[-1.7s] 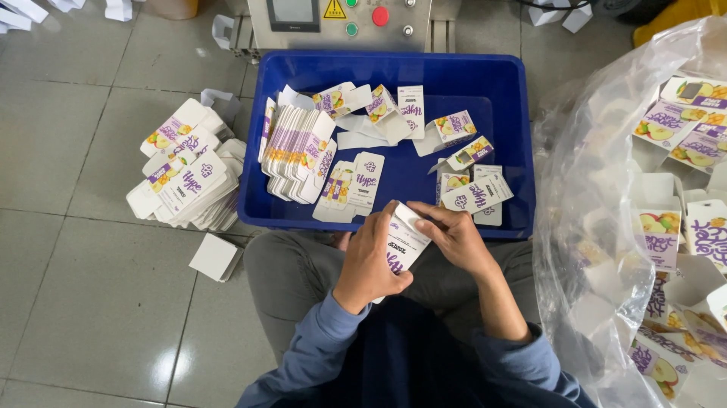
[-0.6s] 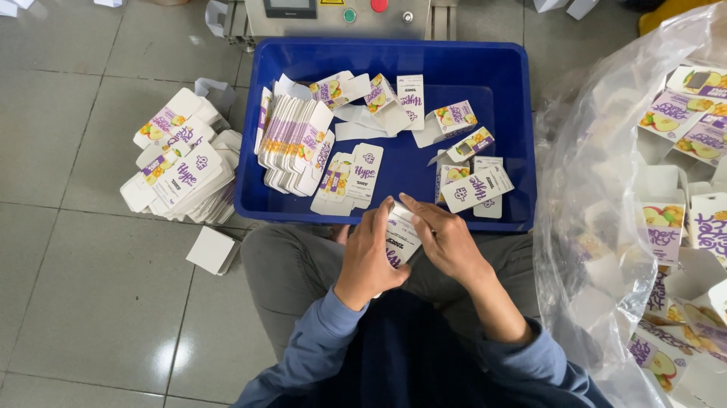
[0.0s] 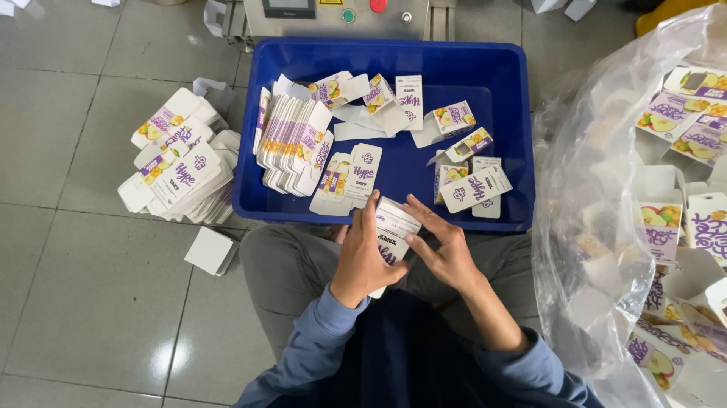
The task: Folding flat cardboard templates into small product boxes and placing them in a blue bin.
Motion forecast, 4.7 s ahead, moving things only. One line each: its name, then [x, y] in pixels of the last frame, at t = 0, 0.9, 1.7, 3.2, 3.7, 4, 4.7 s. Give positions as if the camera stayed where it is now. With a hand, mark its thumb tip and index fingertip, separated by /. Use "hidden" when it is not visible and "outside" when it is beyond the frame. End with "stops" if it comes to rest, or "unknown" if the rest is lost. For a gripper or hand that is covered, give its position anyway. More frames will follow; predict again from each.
white and purple Hype carton: [392, 238] [427, 226] [469, 94] stops
white and purple Hype carton: [350, 178] [350, 178] [348, 177] [375, 193] [375, 205] [408, 194] [404, 237]
left hand: [400, 263]/[377, 191] [421, 273]/[381, 196] [260, 191]/[279, 198] [385, 200]/[371, 197] [364, 187]/[351, 170] [362, 199]/[375, 184] [405, 240]/[394, 209]
right hand: [408, 237]/[403, 207] [448, 206]/[449, 181] [349, 183]/[378, 175] [391, 217]/[410, 176] [427, 217]/[407, 175] [411, 214]/[424, 172] [414, 215]/[419, 220]

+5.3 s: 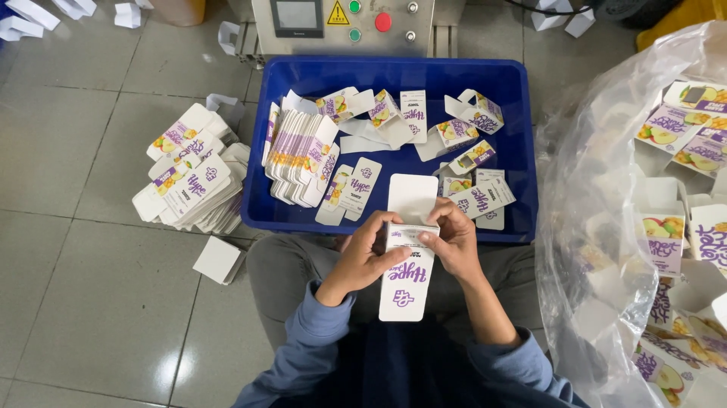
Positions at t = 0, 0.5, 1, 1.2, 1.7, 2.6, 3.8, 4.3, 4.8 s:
white and purple Hype carton: [409, 249] [406, 258] [398, 239] [400, 239] [396, 240] [399, 249] [454, 125] [480, 126] [480, 126]
white and purple Hype carton: [348, 192] [348, 192] [348, 192] [348, 192] [348, 192] [348, 192] [348, 192] [340, 190] [354, 159]
left hand: [410, 253]/[400, 224] [405, 245]/[381, 203] [409, 261]/[386, 200] [409, 264]/[390, 201] [407, 260]/[382, 199] [406, 269]/[389, 206] [262, 206]/[281, 212] [269, 204]/[285, 208] [366, 213]/[320, 166]
right hand: [418, 234]/[432, 226] [418, 231]/[450, 202] [409, 221]/[408, 214] [416, 215]/[414, 202] [415, 222]/[398, 203] [397, 238]/[392, 216] [462, 106]/[476, 88] [362, 187]/[377, 163] [384, 172]/[389, 162]

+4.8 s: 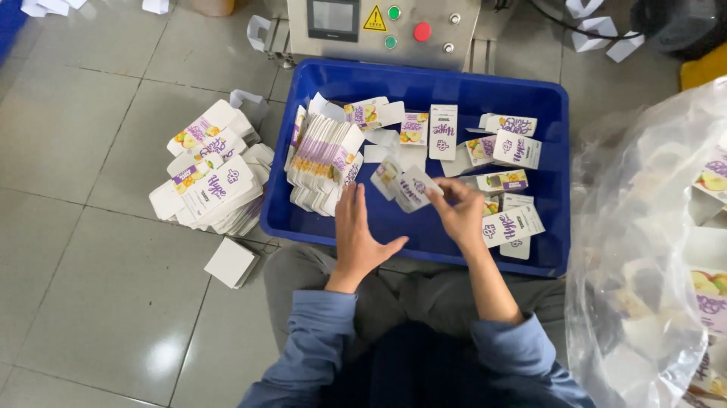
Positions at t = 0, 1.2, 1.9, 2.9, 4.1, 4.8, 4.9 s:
white and purple Hype carton: [406, 185] [434, 235] [442, 275] [494, 256] [461, 290] [448, 273] [447, 274]
left hand: [404, 235]/[361, 184] [416, 221]/[428, 219] [403, 270]/[438, 247] [454, 277]/[436, 250] [460, 275]/[436, 225] [467, 302]/[438, 229] [467, 302]/[440, 228]
right hand: [424, 192]/[430, 182] [471, 261]/[473, 241] [467, 287]/[456, 263] [516, 237]/[526, 198] [477, 253]/[495, 238] [469, 241]/[469, 233] [465, 242]/[467, 235]

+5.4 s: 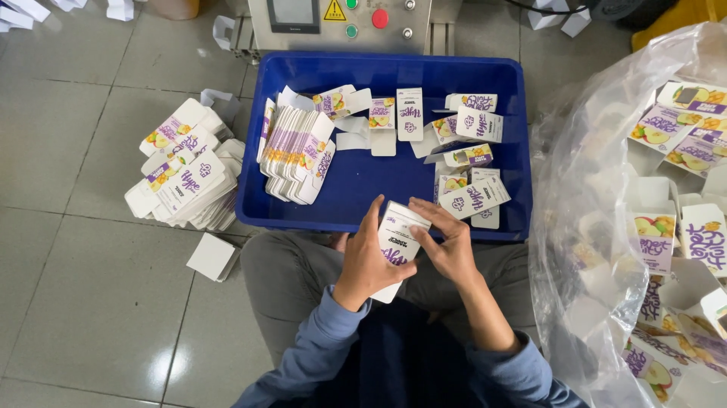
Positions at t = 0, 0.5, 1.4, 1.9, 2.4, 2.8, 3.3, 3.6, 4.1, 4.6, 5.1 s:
white and purple Hype carton: [398, 245] [393, 248] [394, 194] stops
pair of white insert cards: hidden hidden hidden hidden [203, 256] [266, 238] [340, 238] [347, 241] [365, 237] [364, 236] [357, 241]
small bunch of white cards: [211, 257] [211, 257] [211, 257] [212, 256] [202, 257] [260, 240] [332, 238] [330, 238] [326, 243] [323, 244] [314, 250]
left hand: [414, 263]/[381, 194] [411, 260]/[379, 201] [198, 261]/[167, 241] [225, 278]/[189, 248] [218, 269]/[186, 256] [276, 259]/[243, 220] [336, 245]/[341, 221] [341, 236]/[344, 230] [332, 234]/[340, 242] [321, 238]/[335, 241] [326, 238]/[336, 244]
right hand: [412, 229]/[410, 208] [402, 228]/[406, 202] [403, 196]/[420, 168] [402, 199]/[410, 175] [403, 200]/[411, 179] [331, 225]/[329, 199] [350, 234]/[354, 210] [351, 241]/[361, 215] [372, 235]/[377, 221] [372, 233]/[375, 227] [361, 237]/[369, 227]

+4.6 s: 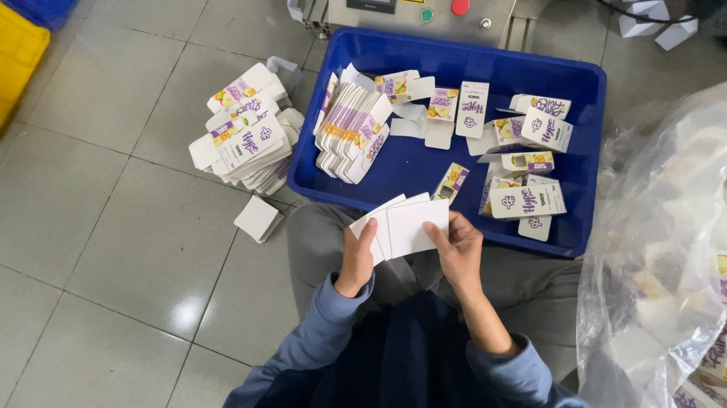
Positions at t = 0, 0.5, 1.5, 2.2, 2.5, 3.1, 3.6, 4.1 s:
pair of white insert cards: [416, 227] [409, 230] [399, 236] [448, 228] [406, 247] [420, 231] [393, 235] [397, 239]
small bunch of white cards: [375, 228] [369, 232] [383, 232] [369, 234] [365, 232] [241, 223] stops
left hand: [373, 222]/[385, 227] [380, 223]/[387, 231] [372, 235]/[389, 228] [359, 227]/[359, 221] [348, 223]/[350, 219] [231, 216]/[218, 223] [339, 231]/[324, 206] [379, 241]/[374, 227]
right hand: [424, 225]/[428, 220] [414, 227]/[422, 218] [416, 231]/[426, 218] [459, 226]/[466, 210] [415, 254]/[400, 241] [440, 239]/[438, 236] [414, 238]/[413, 241] [416, 246]/[423, 211]

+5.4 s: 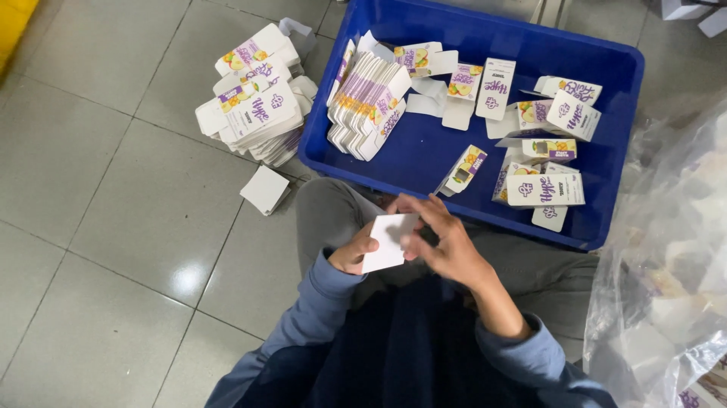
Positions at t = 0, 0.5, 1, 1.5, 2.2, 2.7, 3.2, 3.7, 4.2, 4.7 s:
pair of white insert cards: [389, 241] [342, 214] [338, 218] [337, 191] [337, 221] [338, 228] [334, 229] [423, 147] [420, 169] [420, 169]
left hand: [382, 243]/[413, 216] [321, 198]/[329, 190] [329, 216]/[328, 213] [316, 200]/[311, 202] [323, 210]/[324, 201] [318, 228]/[326, 218] [308, 221]/[325, 212] [254, 206]/[243, 194] [285, 210]/[247, 178] [280, 206]/[249, 187]
right hand: [398, 243]/[400, 198] [346, 198]/[337, 189] [339, 210]/[338, 205] [350, 211]/[366, 184] [349, 210]/[340, 201] [354, 231]/[345, 224] [358, 220]/[342, 210] [445, 146]/[443, 140] [437, 169]/[437, 153] [441, 168]/[442, 156]

